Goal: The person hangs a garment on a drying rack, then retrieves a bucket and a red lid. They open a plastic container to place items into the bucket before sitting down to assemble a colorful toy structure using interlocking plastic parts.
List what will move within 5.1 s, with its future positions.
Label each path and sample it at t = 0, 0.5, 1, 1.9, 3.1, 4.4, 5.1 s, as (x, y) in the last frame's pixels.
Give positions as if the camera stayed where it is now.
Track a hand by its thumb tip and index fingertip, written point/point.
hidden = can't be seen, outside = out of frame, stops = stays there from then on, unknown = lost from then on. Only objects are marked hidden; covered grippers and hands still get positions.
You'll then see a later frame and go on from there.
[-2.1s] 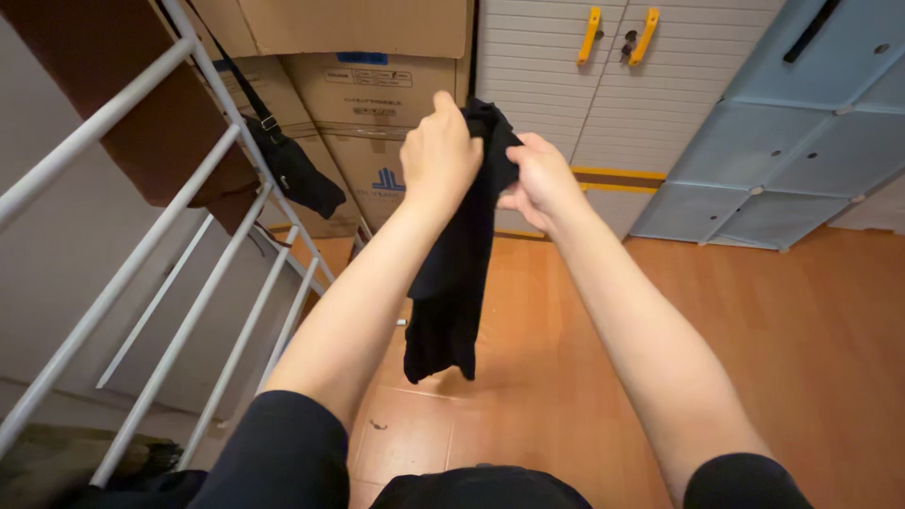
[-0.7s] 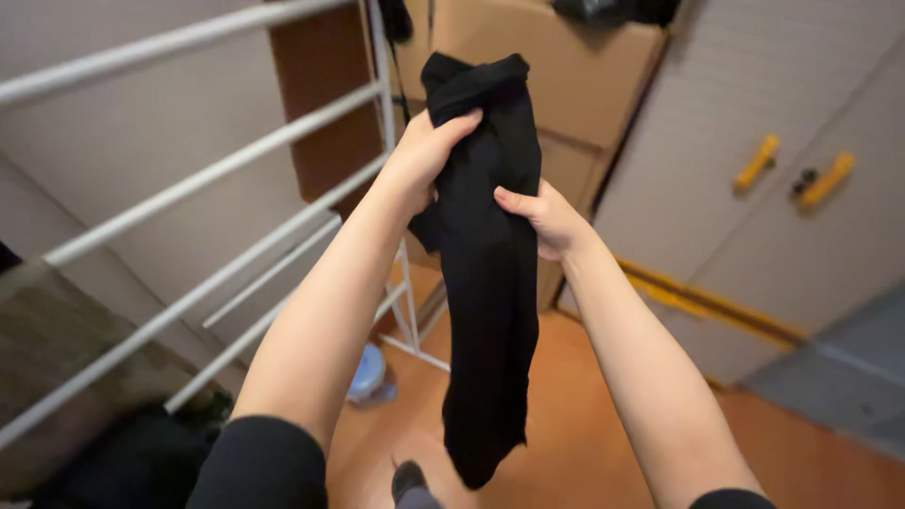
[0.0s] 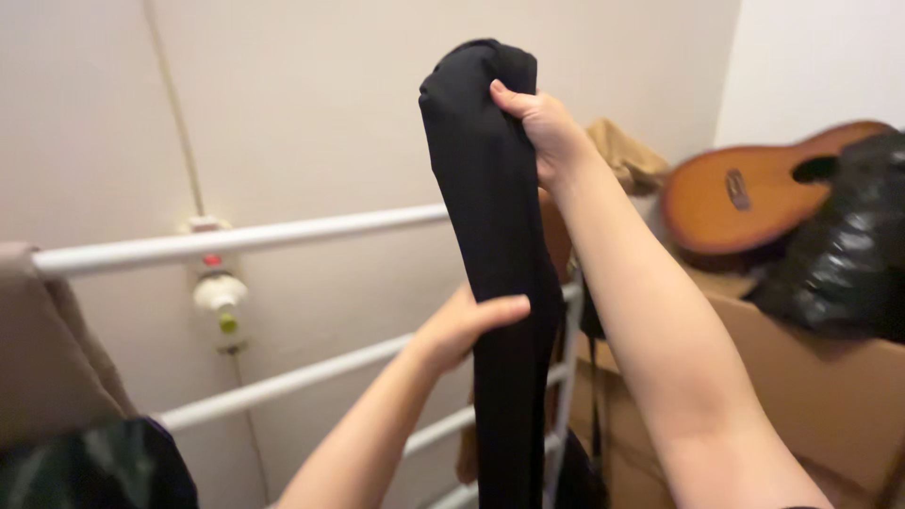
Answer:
black garment: (502, 269) (414, 284) (445, 294) (512, 317) (432, 284) (426, 305) (428, 295)
left hand: (521, 304)/(532, 277) (374, 137)/(393, 148) (389, 149)/(389, 161) (484, 277)/(448, 265) (401, 299)/(393, 298) (411, 376)/(413, 365) (383, 359)/(390, 349)
right hand: (498, 82)/(468, 94) (400, 142)/(393, 162) (425, 162)/(426, 172) (469, 247)/(476, 214) (405, 311)/(414, 313) (440, 308)/(443, 309) (449, 351)/(448, 338)

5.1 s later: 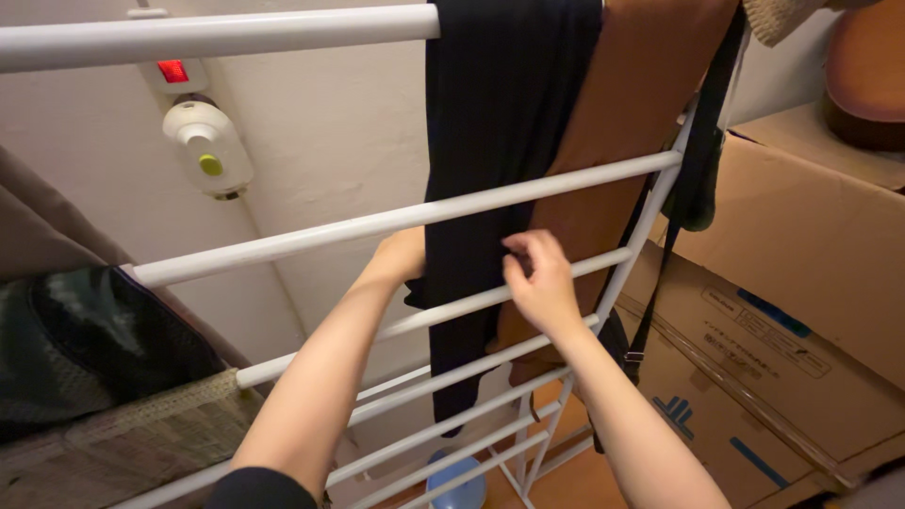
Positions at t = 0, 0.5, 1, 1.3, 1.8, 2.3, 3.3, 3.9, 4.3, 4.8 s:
black garment: (484, 184) (512, 193) (479, 215) (489, 226) (466, 325) (466, 325) hidden hidden hidden hidden
left hand: (427, 251)/(434, 240) (486, 281)/(490, 273) (460, 308)/(458, 269) (456, 349)/(429, 298) outside outside unknown
right hand: (509, 259)/(509, 243) (497, 272)/(549, 236) (465, 280)/(478, 252) (501, 321)/(510, 300) outside outside unknown

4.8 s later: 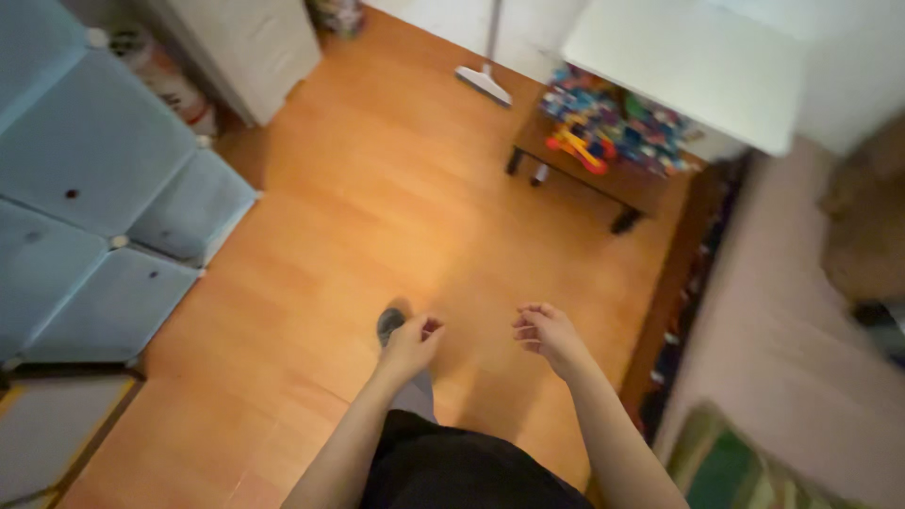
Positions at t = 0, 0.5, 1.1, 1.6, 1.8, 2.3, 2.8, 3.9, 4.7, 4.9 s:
toy bucket with white shape-sorter lid: (149, 68) (149, 68) (149, 68) (149, 68) (149, 68) (149, 68) (170, 103) (167, 95) (229, 99) (257, 102)
left hand: (442, 329)/(438, 323) (329, 189)/(326, 190) (279, 86)/(279, 91) (231, 85)/(233, 92) (225, 104)/(226, 109) (180, 115)/(180, 117) (179, 122)/(183, 132) (175, 115)/(168, 114) (198, 130)/(210, 125) (225, 126)/(240, 129)
right hand: (527, 314)/(522, 311) (395, 143)/(395, 152) (296, 46)/(295, 52) (234, 60)/(237, 67) (226, 82)/(229, 89) (206, 111)/(205, 115) (204, 110)/(210, 119) (145, 75)/(151, 78) (199, 64)/(202, 66) (241, 71)/(247, 77)

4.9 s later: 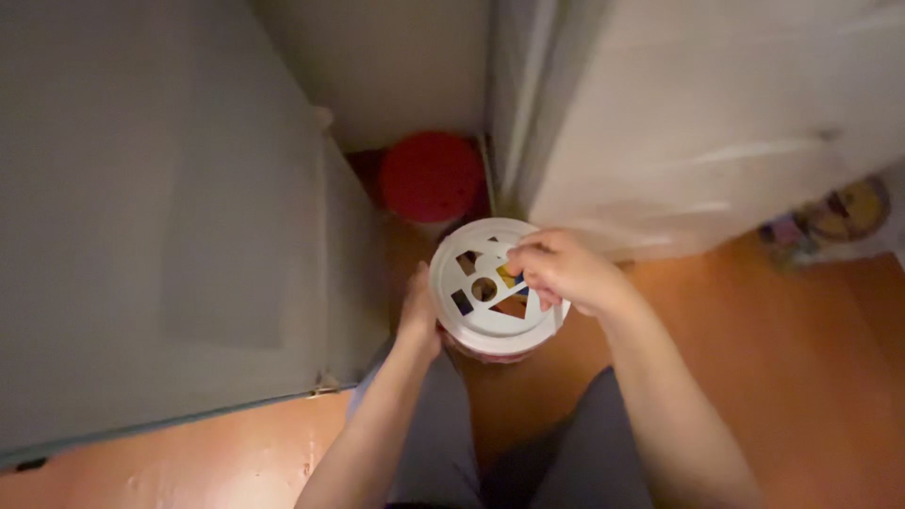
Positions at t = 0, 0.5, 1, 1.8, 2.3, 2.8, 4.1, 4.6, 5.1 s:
toy bucket with white shape-sorter lid: (498, 291) (669, 329) (765, 326) (782, 336) stops
red perforated lid: (431, 177) (431, 177) (431, 177) (431, 177) (431, 177) (443, 173) (518, 291) (651, 287) (873, 406)
left hand: (420, 267)/(443, 271) (617, 294)/(608, 289) (669, 303)/(662, 292) (486, 263)/(487, 261) (443, 202)/(447, 204) (445, 211)/(431, 215) (479, 301)/(461, 298) (589, 288)/(556, 278) (746, 359)/(691, 308)
right hand: (516, 260)/(516, 273) (733, 300)/(721, 306) (858, 325)/(842, 333) (552, 277)/(548, 266) (503, 251)/(501, 248) (512, 246)/(505, 242) (555, 299)/(552, 307) (679, 316)/(694, 327) (845, 463)/(840, 485)

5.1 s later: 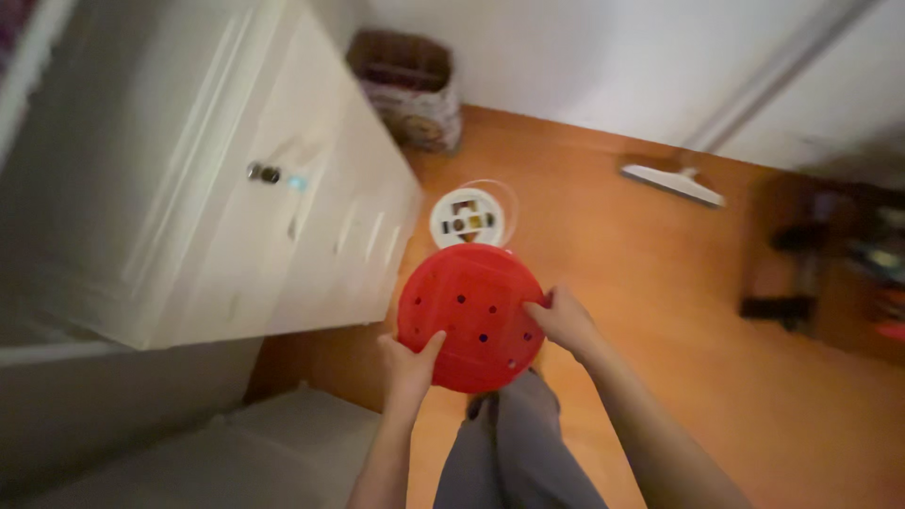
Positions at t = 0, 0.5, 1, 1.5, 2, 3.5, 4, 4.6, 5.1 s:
red perforated lid: (472, 317) (810, 372) outside outside outside outside outside outside outside
left hand: (441, 333)/(403, 335) (684, 335)/(626, 298) outside outside outside outside outside outside outside
right hand: (528, 306)/(544, 308) (820, 375)/(817, 385) outside outside outside outside outside outside outside

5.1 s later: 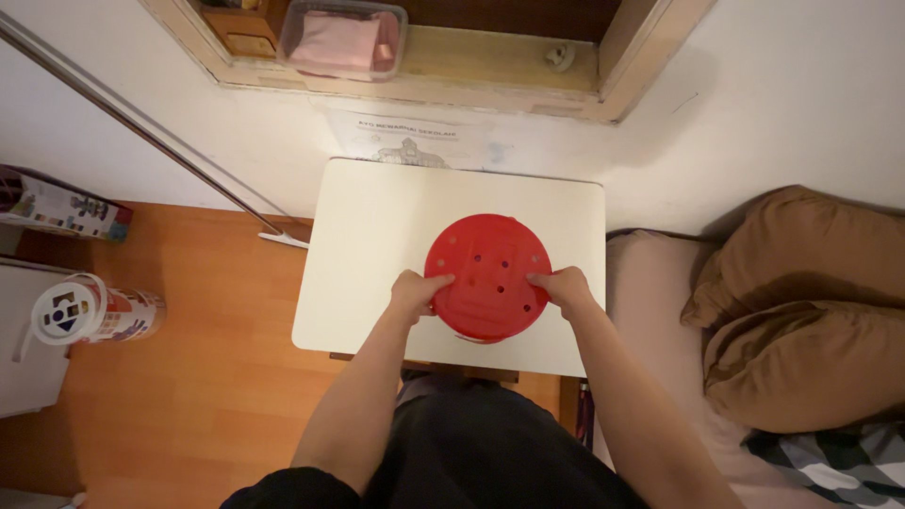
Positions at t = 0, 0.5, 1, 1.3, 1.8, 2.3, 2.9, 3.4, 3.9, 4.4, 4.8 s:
red perforated lid: (488, 276) (491, 262) (501, 257) (425, 233) (357, 280) (346, 267) (381, 251) (345, 223) stops
small gray-green coiled toy: (560, 57) (560, 57) (560, 57) (560, 57) (560, 57) (560, 57) (560, 57) (560, 57) (425, 17) (221, 75) (191, 135)
left hand: (451, 276)/(436, 291) (450, 264)/(433, 265) (451, 265)/(436, 231) (383, 276)/(375, 260) (387, 327)/(391, 322) (381, 308)/(392, 293) (408, 300)/(412, 291) (415, 225)/(413, 218) (424, 210)/(418, 194) (387, 195)/(391, 199) (405, 210)/(402, 213)
right hand: (530, 277)/(541, 286) (536, 266)/(542, 267) (583, 243)/(559, 255) (559, 242)/(531, 252) (470, 259)/(454, 265) (451, 270)/(449, 269) (495, 227)/(492, 225) (555, 131)/(559, 134) (492, 127)/(499, 121) (462, 176)/(454, 177) (409, 191)/(402, 194)

